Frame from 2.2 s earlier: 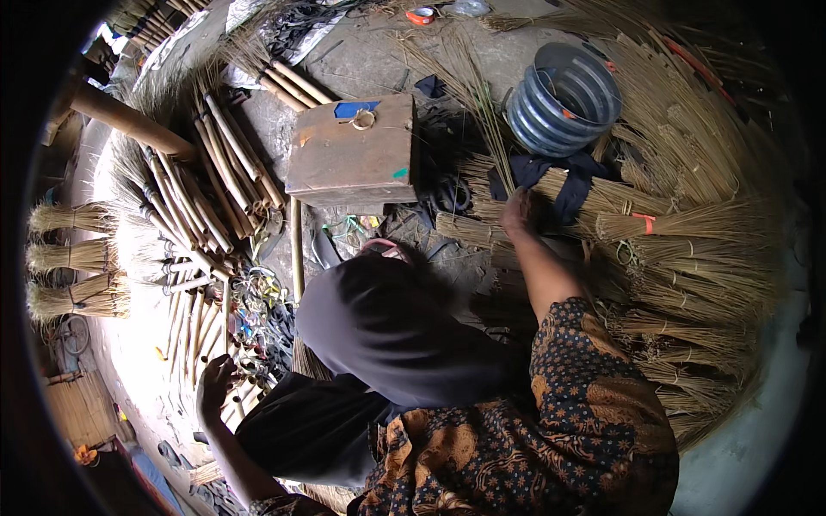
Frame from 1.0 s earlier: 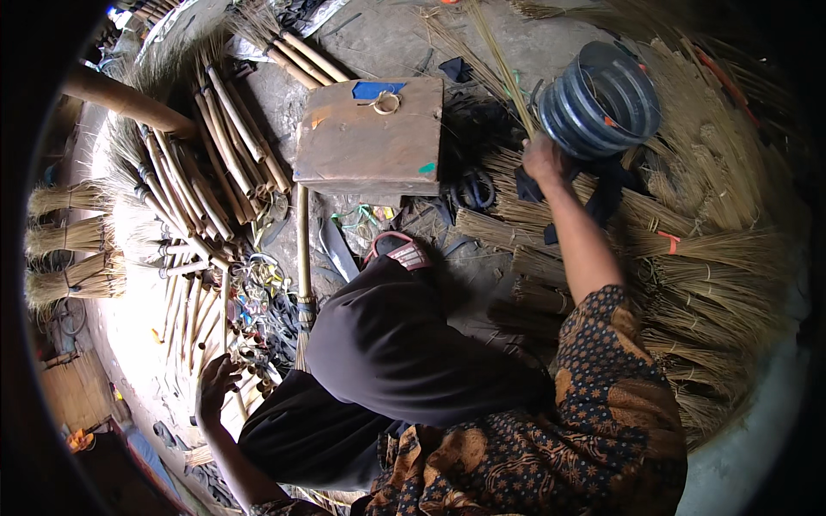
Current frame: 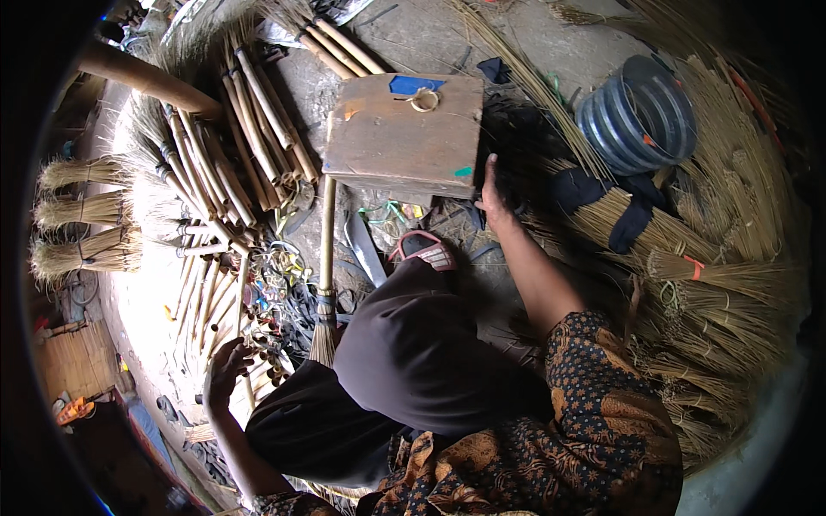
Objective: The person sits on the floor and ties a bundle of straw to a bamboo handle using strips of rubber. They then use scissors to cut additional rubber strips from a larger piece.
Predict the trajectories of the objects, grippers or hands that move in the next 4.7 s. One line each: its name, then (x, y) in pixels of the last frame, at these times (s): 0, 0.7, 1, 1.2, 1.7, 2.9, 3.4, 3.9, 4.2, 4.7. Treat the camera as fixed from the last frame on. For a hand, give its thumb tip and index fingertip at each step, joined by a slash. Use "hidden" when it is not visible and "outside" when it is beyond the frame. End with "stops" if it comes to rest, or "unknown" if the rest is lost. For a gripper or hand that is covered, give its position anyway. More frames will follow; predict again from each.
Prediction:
wooden box: (405, 133) (388, 129) stops
long black rubber strip: (584, 249) (584, 249) (584, 249) (584, 249) (584, 249) (584, 249) (584, 252) (590, 271) (602, 344) (524, 290)
dark cloth piece: (577, 190) (577, 190) (577, 190) (577, 190) (577, 190) (605, 172) stops
left hand: (239, 346)/(242, 341) (240, 335)/(246, 330) (240, 337)/(245, 331) (239, 343)/(244, 338) (237, 342)/(243, 336) (231, 340)/(236, 330) (231, 338)/(235, 329) (232, 315)/(238, 283) (438, 345)/(456, 296) (207, 368)/(216, 324)
right hand: (495, 155)/(494, 164) (478, 137)/(470, 138) (489, 149)/(479, 157) (449, 199)/(462, 191) (465, 240)/(467, 235) (621, 174)/(620, 173) (585, 241)/(588, 238) (575, 243)/(574, 243) (401, 443)/(407, 440) (395, 416)/(409, 380)

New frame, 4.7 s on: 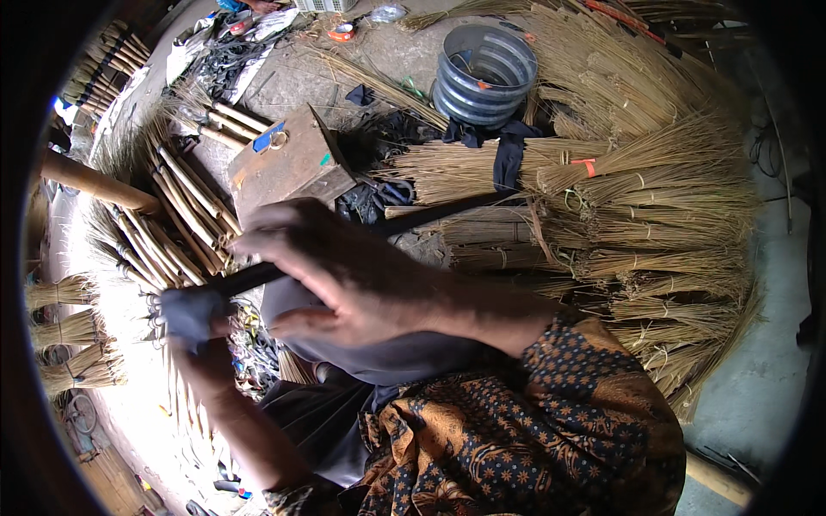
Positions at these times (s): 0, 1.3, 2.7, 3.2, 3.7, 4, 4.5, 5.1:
long black rubber strip: (387, 226) (338, 296) (277, 255) (270, 262) (199, 257) (181, 234) (188, 208) (199, 239)
scissors with wrapped handles: (392, 191) (392, 191) (391, 193) (381, 180) (373, 198) (308, 224) (274, 240) (265, 248)
left hand: (170, 344)/(172, 303) (186, 416)/(187, 403) (287, 295)/(271, 292) (263, 287)/(270, 289) (152, 229)/(173, 222) (106, 184)/(128, 181) (180, 183)/(195, 187) (216, 230)/(235, 210)
right hand: (283, 316)/(262, 256) (212, 402)/(212, 388) (402, 203)/(407, 193) (375, 180)/(383, 183) (402, 206)/(374, 222) (370, 234)/(320, 245) (305, 232)/(290, 267) (288, 244)/(281, 272)

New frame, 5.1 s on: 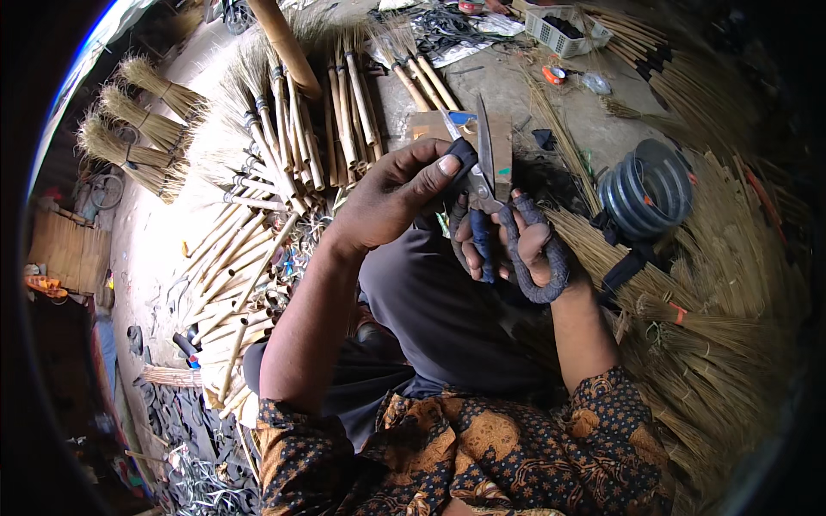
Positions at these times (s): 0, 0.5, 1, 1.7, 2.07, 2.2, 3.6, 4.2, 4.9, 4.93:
long black rubber strip: (461, 157) (482, 166) (487, 197) (504, 114) (485, 93) (449, 99) (564, 227) (543, 251) (371, 247) (367, 241)
scissors with wrapped handles: (493, 206) (510, 209) (509, 207) (530, 268) (509, 243) (517, 234) (568, 269) (553, 274) (548, 285) (551, 273)
left hand: (458, 161)/(468, 159) (475, 192)/(474, 184) (473, 214)/(483, 197) outside outside outside (564, 226)/(562, 246) (545, 258)/(530, 268) (82, 161)/(92, 142) (78, 164)/(87, 146)
right hand: (530, 220)/(463, 231) (536, 230)/(482, 217) (540, 218)/(492, 231) (590, 276)/(502, 297) (551, 249)/(477, 259) (552, 242)/(483, 248) (591, 302)/(545, 293) (568, 293)/(536, 292) (529, 286)/(537, 275) (532, 283)/(539, 272)

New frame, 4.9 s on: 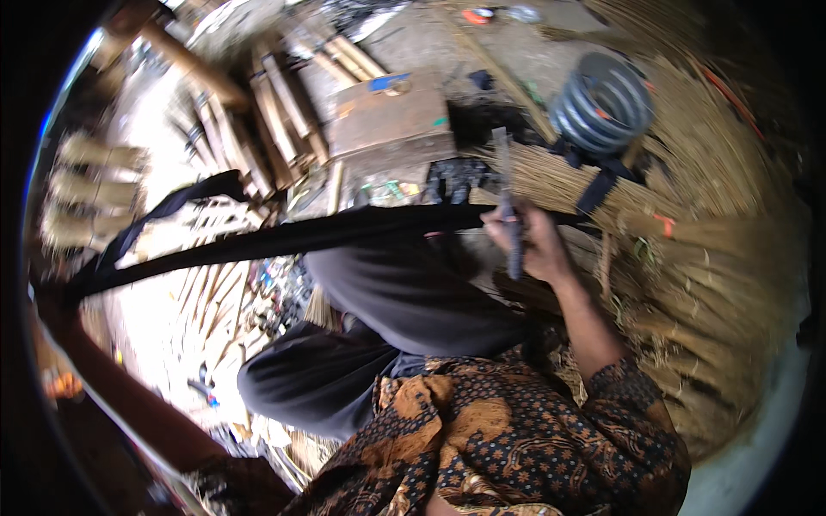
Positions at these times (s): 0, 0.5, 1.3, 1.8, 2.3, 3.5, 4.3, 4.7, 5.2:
long black rubber strip: (323, 232) (303, 215) (339, 176) (512, 200) (541, 190) (460, 205) (370, 162) (376, 39) (311, 209)
scissors with wrapped handles: (508, 213) (484, 307) (475, 197) (476, 231) (560, 236) (640, 183) (545, 231) (573, 114) (419, 181)
right hand: (488, 229)/(493, 215) (497, 297)/(466, 330) (499, 201)/(453, 232) (461, 260)/(464, 254) (574, 250)/(531, 259) (683, 216)/(601, 194) (560, 223)/(526, 251) (543, 112)/(512, 127) (409, 205)/(415, 214)

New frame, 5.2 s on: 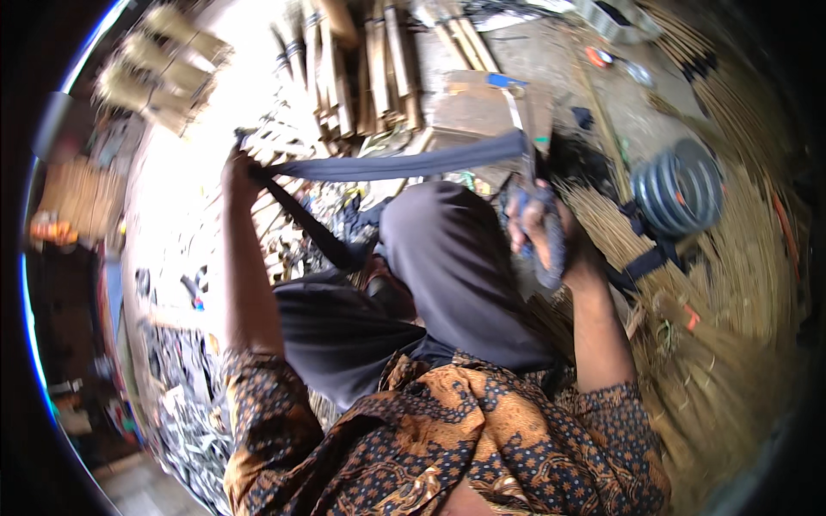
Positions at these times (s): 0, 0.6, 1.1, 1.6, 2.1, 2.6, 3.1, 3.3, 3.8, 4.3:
long black rubber strip: (400, 165) (511, 151) (547, 158) (548, 167) (573, 184) (578, 199) (561, 236) (545, 186) (538, 160) (540, 149)
scissors with wrapped handles: (533, 187) (526, 192) (560, 207) (564, 215) (590, 235) (594, 244) (635, 230) (693, 231) (601, 321) (636, 252)
left hand: (246, 153)/(245, 154) (475, 121)/(482, 116) (546, 169)/(538, 171) (526, 169)/(519, 165) (572, 182)/(582, 182) (569, 212)/(571, 204) (532, 226)/(551, 216) (484, 103)/(497, 97) outside (267, 30)/(277, 27)
right hand: (521, 204)/(513, 214) (530, 207)/(506, 212) (564, 221)/(539, 224) (572, 223)/(537, 232) (613, 235)/(549, 256) (605, 258)/(568, 264) (672, 247)/(602, 244) (720, 265)/(656, 229) (616, 319)/(590, 322) (641, 245)/(618, 248)

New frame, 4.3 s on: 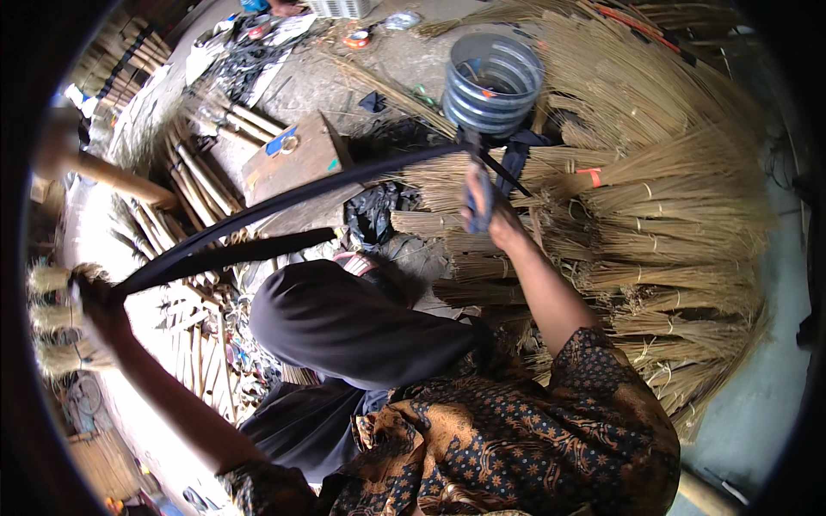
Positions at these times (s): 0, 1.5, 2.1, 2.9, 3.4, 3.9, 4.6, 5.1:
long black rubber strip: (310, 191) (479, 188) (473, 197) (457, 217) (335, 241) (221, 240) (162, 315) (170, 363)
scissors with wrapped handles: (476, 181) (489, 221) (499, 228) (467, 229) (412, 159) (227, 154) (152, 213) (138, 243)
left hand: (99, 270)/(103, 260) (463, 176)/(454, 173) (467, 203)/(479, 200) (429, 239)/(437, 221) (320, 202)/(332, 195) (194, 246)/(206, 240) (144, 342)/(148, 329) (168, 418)/(170, 402)
right hand: (471, 173)/(461, 190) (497, 231)/(477, 245) (530, 233)/(479, 257) (481, 237)/(461, 256) (374, 215)/(381, 177) (223, 209)/(225, 192) (162, 257)/(160, 244) (173, 298)/(156, 280)

